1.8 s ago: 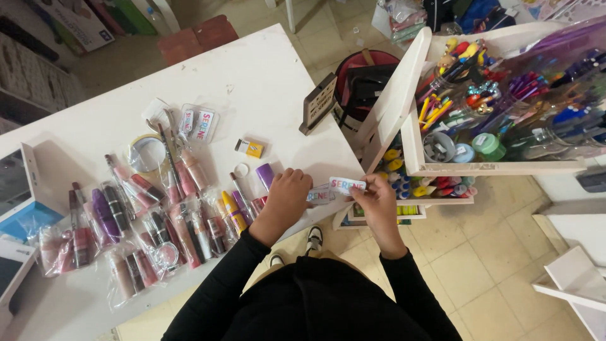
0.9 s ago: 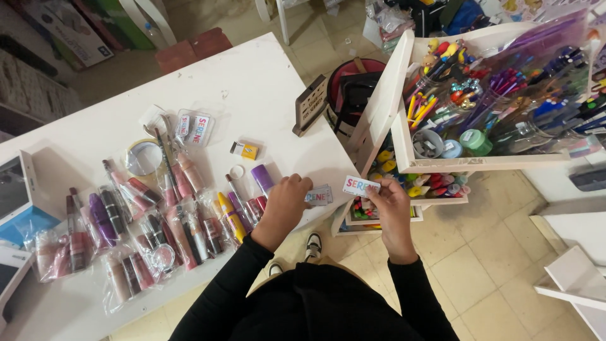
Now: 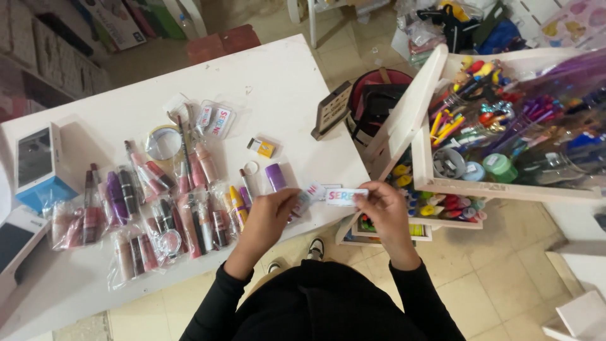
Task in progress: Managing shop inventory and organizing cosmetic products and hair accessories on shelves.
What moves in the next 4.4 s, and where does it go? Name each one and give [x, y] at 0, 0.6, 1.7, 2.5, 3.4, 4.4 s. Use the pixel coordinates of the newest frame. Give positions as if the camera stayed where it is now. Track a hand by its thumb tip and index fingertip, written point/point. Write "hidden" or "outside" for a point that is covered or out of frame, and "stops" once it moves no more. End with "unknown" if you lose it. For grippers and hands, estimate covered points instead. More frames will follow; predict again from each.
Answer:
white SERENE label card: [346, 196] [261, 211] [321, 190] [313, 198] [244, 196] [227, 186]
white SERENE label card: [313, 192] [248, 217] [310, 194] hidden hidden hidden
left hand: [296, 201]/[302, 194] [244, 218]/[247, 206] [303, 208]/[300, 180] [304, 213]/[302, 187] [242, 206]/[236, 182] [222, 182]/[235, 166]
right hand: [352, 200]/[358, 190] [266, 214]/[270, 207] [318, 199]/[319, 180] [321, 201]/[319, 177] [254, 204]/[244, 195] [240, 216]/[224, 181]

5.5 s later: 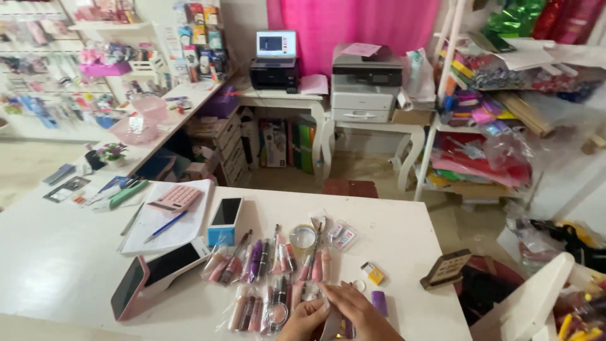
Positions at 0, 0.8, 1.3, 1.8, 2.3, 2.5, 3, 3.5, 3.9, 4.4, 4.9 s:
white SERENE label card: [331, 317] [342, 318] [322, 290] [354, 275] [396, 286] [393, 286] [402, 289] [417, 305] [437, 308] [461, 321] [459, 324]
clear plastic bag of SERENE labels: [341, 236] [341, 236] [341, 236] [341, 236] [341, 236] [341, 236] [346, 236] [342, 241] [378, 257] [430, 316] [429, 319]
left hand: [329, 307]/[338, 313] [331, 309]/[335, 320] [316, 289]/[321, 277] [333, 273]/[332, 265] [337, 233]/[326, 231] [328, 231]/[327, 233] [342, 238]/[327, 233] [327, 229]/[324, 228] [363, 250]/[359, 257] [416, 324]/[417, 332] [414, 320]/[402, 318]
right hand: [325, 338]/[322, 285] [346, 339]/[326, 290] [339, 292]/[335, 287] [358, 288]/[356, 286] [398, 296]/[397, 296] [396, 298]/[395, 296] [406, 301]/[404, 300] [420, 318]/[419, 318] [441, 322]/[440, 323] [466, 330]/[469, 329] [462, 330]/[463, 333]

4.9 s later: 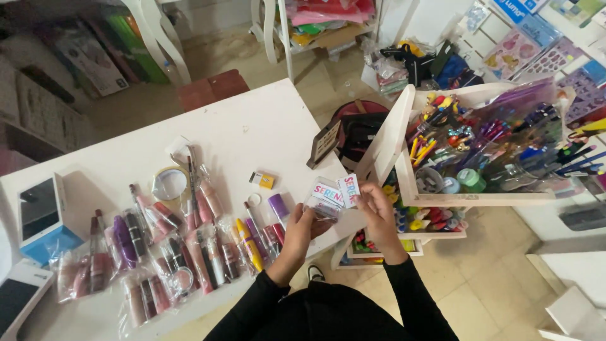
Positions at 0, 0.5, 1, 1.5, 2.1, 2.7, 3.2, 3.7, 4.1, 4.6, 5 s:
white SERENE label card: [349, 190] [338, 187] [330, 193] [330, 195] [317, 199] [314, 202] [316, 205] [328, 213] [333, 212] [328, 205] [329, 203]
clear plastic bag of SERENE labels: [326, 198] [316, 197] [308, 201] [307, 205] [311, 208] [312, 207] [312, 210] [322, 216] [328, 217] stops
left hand: [314, 205]/[306, 204] [312, 197]/[307, 187] [315, 203]/[302, 196] [308, 207]/[300, 200] [303, 206]/[297, 197] [309, 216]/[300, 196] [304, 215]/[302, 197] [311, 215]/[317, 193] [315, 215]/[321, 192] [305, 204]/[313, 190] [304, 205]/[309, 188]
right hand: [353, 194]/[354, 195] [346, 193]/[345, 193] [338, 198]/[338, 204] [335, 199]/[337, 202] [327, 205]/[331, 208] [327, 208]/[329, 208] [322, 215]/[325, 208] [320, 224]/[324, 204] [321, 216]/[331, 202] [321, 237]/[324, 218] [320, 242]/[326, 221]

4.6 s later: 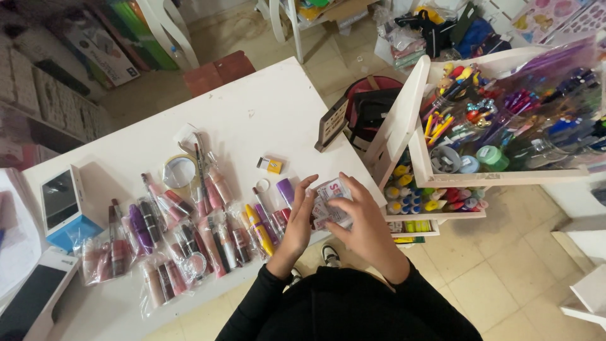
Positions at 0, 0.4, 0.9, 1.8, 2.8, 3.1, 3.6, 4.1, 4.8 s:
white SERENE label card: [333, 191] [335, 190] [341, 183] [337, 180] [331, 182] [334, 183] [337, 186] [334, 183] [349, 184]
clear plastic bag of SERENE labels: [330, 202] [334, 200] [338, 192] [335, 189] [330, 189] [332, 190] [336, 193] [333, 193] [348, 193]
left hand: [309, 192]/[318, 176] [309, 192]/[314, 175] [313, 195]/[320, 177] [314, 199]/[318, 180] [315, 201]/[316, 186] [320, 203]/[320, 188] [325, 205]/[326, 191] [318, 204]/[320, 191] [339, 210]/[337, 192]
right hand: [327, 224]/[330, 205] [326, 229]/[332, 208] [340, 203]/[342, 198] [338, 211]/[337, 196] [331, 206]/[330, 200] [331, 203]/[330, 203] [330, 209]/[327, 207] [349, 202]/[342, 205] [360, 207]/[356, 204]

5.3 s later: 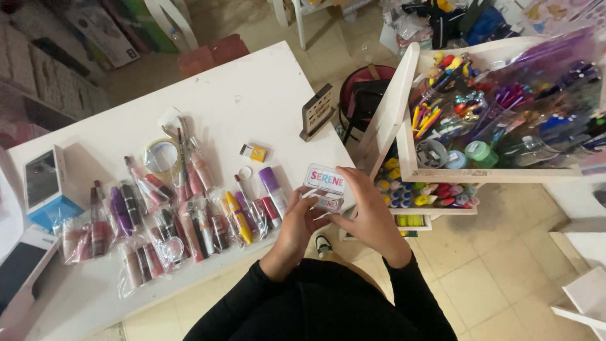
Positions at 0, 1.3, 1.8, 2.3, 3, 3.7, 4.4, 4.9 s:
left hand: [314, 199]/[314, 188] [287, 210]/[284, 190] [234, 233]/[223, 213] [238, 258]/[231, 236] [181, 285]/[154, 272] [169, 308]/[141, 293] [176, 276]/[167, 261] [165, 258]/[147, 243]
right hand: [329, 215]/[337, 166] [359, 164]/[353, 143] [291, 216]/[277, 182] [267, 233]/[251, 197] [245, 273]/[212, 240] [211, 273]/[189, 233] [242, 248]/[222, 204] [221, 250]/[206, 206]

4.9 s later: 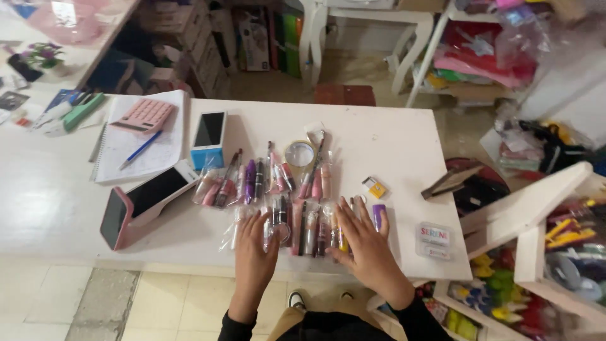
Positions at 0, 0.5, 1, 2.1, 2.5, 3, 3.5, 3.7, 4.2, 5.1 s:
left hand: [277, 231]/[269, 212] [319, 231]/[319, 214] [330, 252]/[336, 229] [326, 253]/[344, 233] [363, 263]/[383, 253] outside outside outside outside outside
right hand: [326, 249]/[336, 206] [346, 269]/[359, 235] [370, 247]/[388, 225] [357, 253]/[389, 224] [401, 269]/[430, 247] outside outside outside outside outside

